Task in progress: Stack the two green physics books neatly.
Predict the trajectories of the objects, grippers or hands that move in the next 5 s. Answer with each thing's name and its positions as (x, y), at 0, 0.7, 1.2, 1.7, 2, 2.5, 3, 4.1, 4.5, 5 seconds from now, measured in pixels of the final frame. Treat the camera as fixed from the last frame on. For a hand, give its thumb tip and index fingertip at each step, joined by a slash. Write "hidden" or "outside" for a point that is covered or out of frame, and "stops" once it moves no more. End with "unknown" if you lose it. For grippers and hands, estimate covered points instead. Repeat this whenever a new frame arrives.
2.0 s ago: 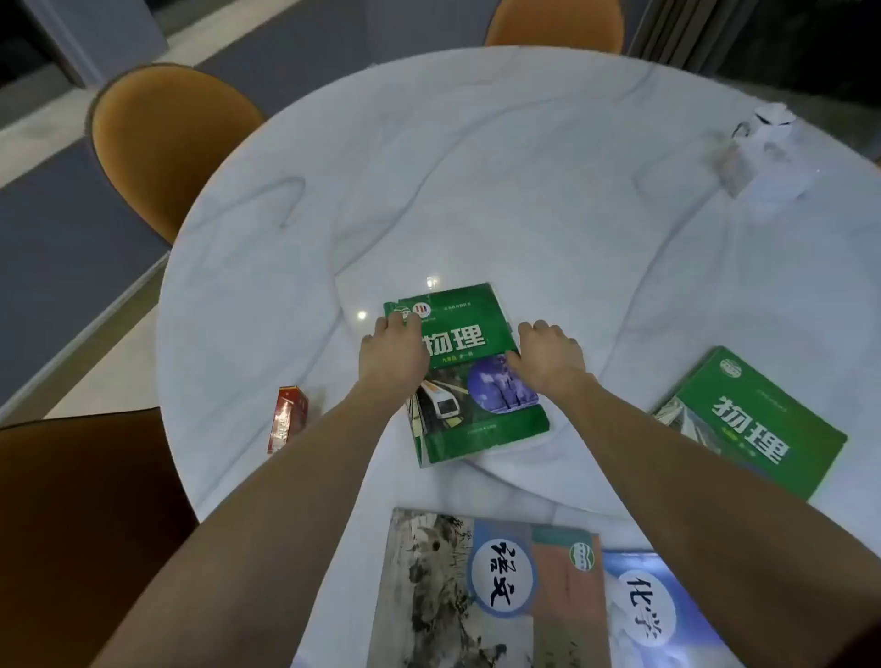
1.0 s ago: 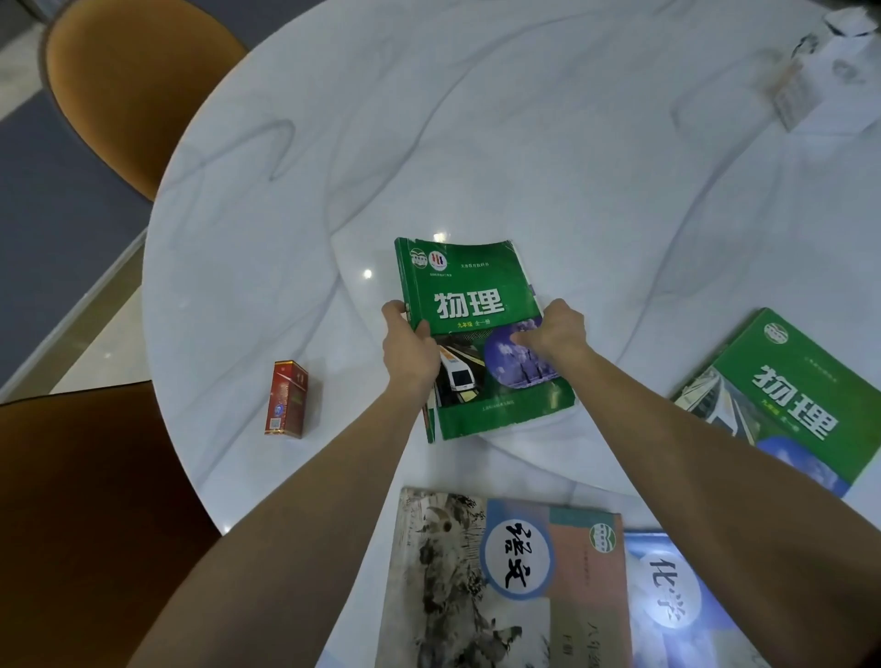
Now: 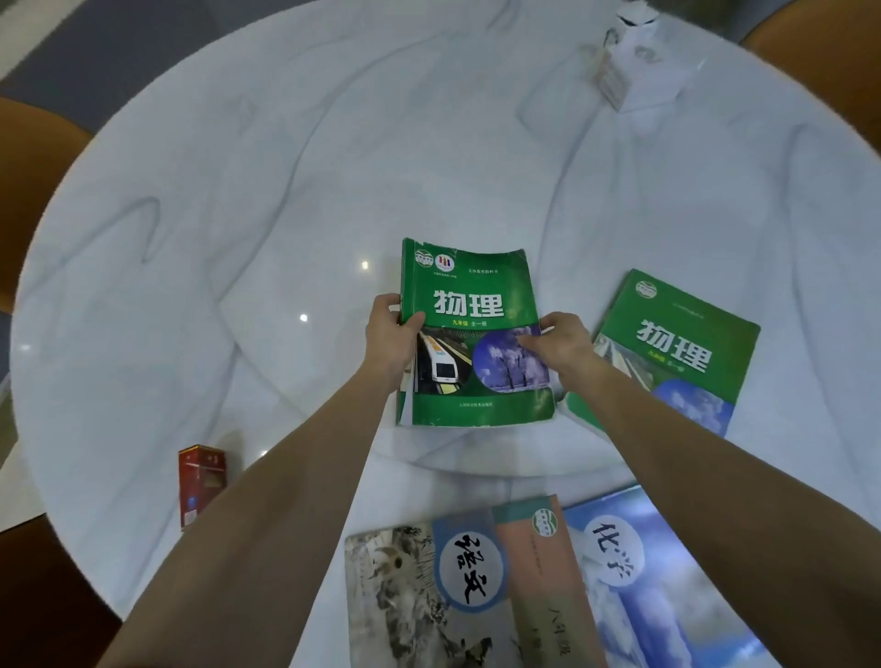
lighter green physics book: (661, 369) (661, 369) (661, 369) (661, 369) (665, 371) (675, 376) (586, 330) (472, 345) stops
left hand: (418, 314)/(404, 302) (411, 343)/(407, 334) (516, 349)/(513, 328) (611, 349)/(605, 327) (622, 348)/(605, 327) (614, 344)/(611, 336) (518, 314)/(512, 300) (400, 346)/(401, 351) (407, 350)/(398, 345) (454, 456)/(455, 432)
right hand: (515, 338)/(528, 336) (528, 348)/(539, 343) (616, 370)/(622, 361) (732, 402)/(752, 398) (726, 406)/(744, 415) (745, 413)/(739, 403) (654, 348)/(651, 335) (532, 353)/(535, 369) (541, 365)/(542, 377) (558, 489)/(557, 475)

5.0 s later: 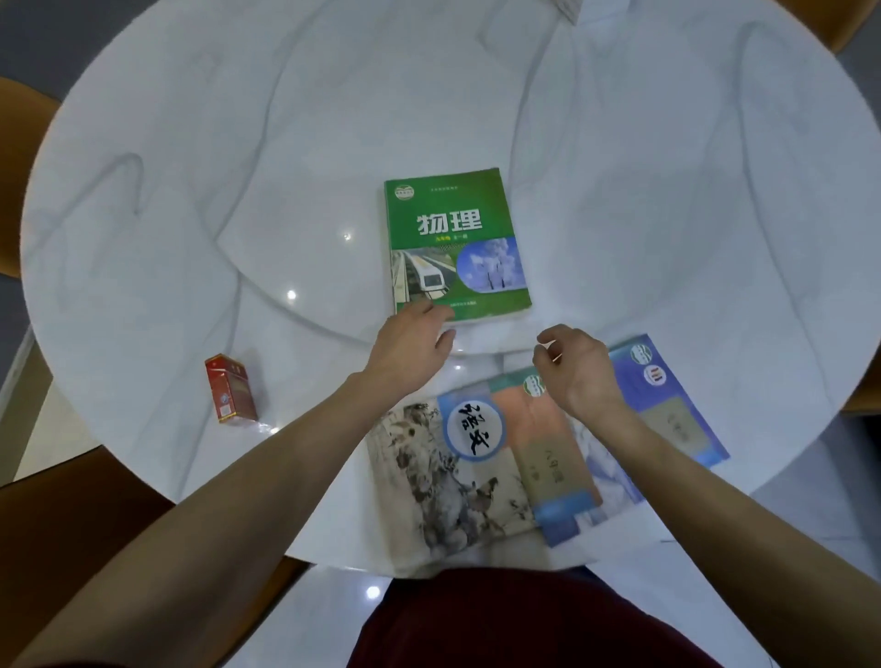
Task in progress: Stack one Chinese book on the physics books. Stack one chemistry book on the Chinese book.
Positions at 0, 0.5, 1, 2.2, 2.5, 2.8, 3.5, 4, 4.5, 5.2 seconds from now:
Chinese book with ink painting cover: (482, 464) (482, 464) (475, 464) (474, 286) (464, 241) (455, 241) stops
left hand: (448, 328)/(447, 313) (463, 412)/(460, 385) (458, 408)/(448, 398) (412, 258)/(408, 256) (405, 226)/(399, 227) (401, 229)/(392, 229) (401, 243)/(392, 254) (402, 241)/(388, 252) (472, 256)/(462, 251) (573, 378)/(566, 364)
right hand: (541, 345)/(540, 339) (537, 501)/(538, 513) (501, 526)/(498, 530) (547, 278)/(547, 275) (527, 221)/(524, 221) (510, 220)/(507, 219) (517, 235)/(518, 249) (512, 231)/(516, 249) (552, 271)/(557, 279) (665, 448)/(668, 452)

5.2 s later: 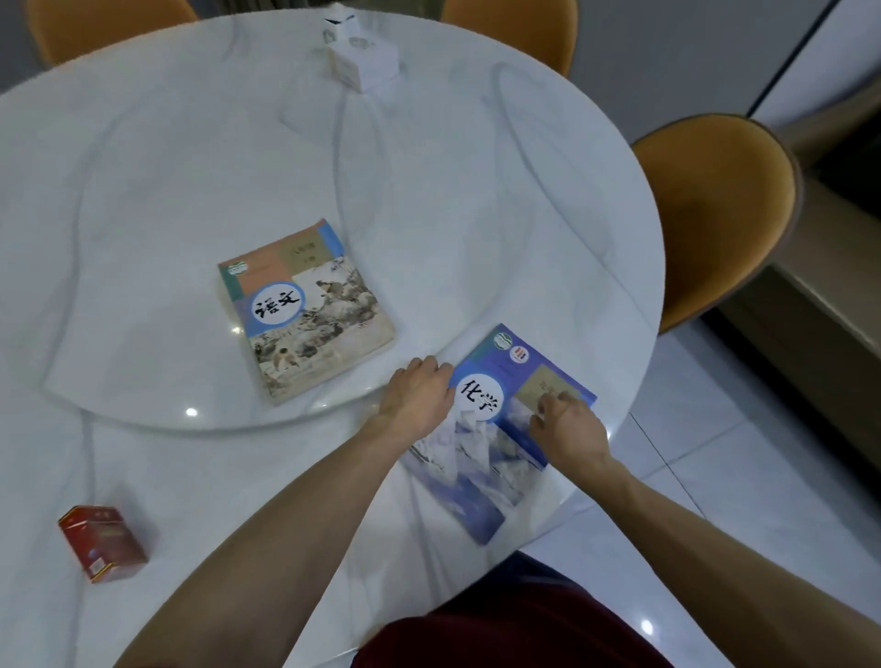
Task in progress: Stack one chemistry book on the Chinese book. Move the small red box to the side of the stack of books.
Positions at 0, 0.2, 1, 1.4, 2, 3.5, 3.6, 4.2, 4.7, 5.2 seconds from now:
blue chemistry book: (491, 428) (491, 428) (487, 427) (469, 375) (336, 295) (310, 303) stops
left hand: (449, 383)/(441, 373) (454, 396)/(440, 378) (438, 395)/(450, 383) (405, 362)/(407, 350) (268, 310)/(263, 306) (252, 327)/(242, 334) (253, 328)/(243, 335) (207, 375)/(203, 369) (132, 503)/(109, 470) (147, 577)/(88, 497)
right hand: (540, 411)/(547, 413) (541, 447)/(555, 443) (541, 462)/(549, 451) (535, 388)/(544, 371) (397, 265)/(387, 256) (362, 270)/(363, 276) (360, 270)/(363, 275) (280, 290)/(279, 284) (162, 459)/(147, 450) (133, 534)/(104, 499)

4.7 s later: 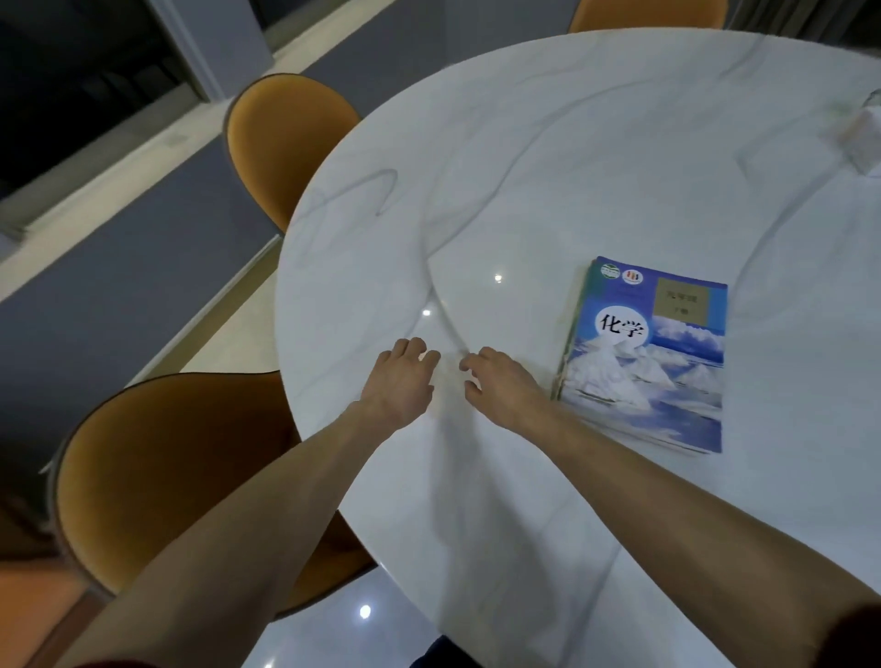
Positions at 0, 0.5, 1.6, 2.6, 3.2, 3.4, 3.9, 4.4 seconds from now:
small red box: (389, 385) (389, 385) (427, 382) (656, 384) outside outside outside outside
left hand: (426, 386)/(430, 352) (392, 434)/(406, 355) (438, 411)/(421, 351) (673, 427)/(670, 349) outside outside outside outside
right hand: (466, 379)/(459, 361) (411, 404)/(412, 365) (431, 378)/(435, 371) (682, 376)/(680, 365) outside outside outside outside

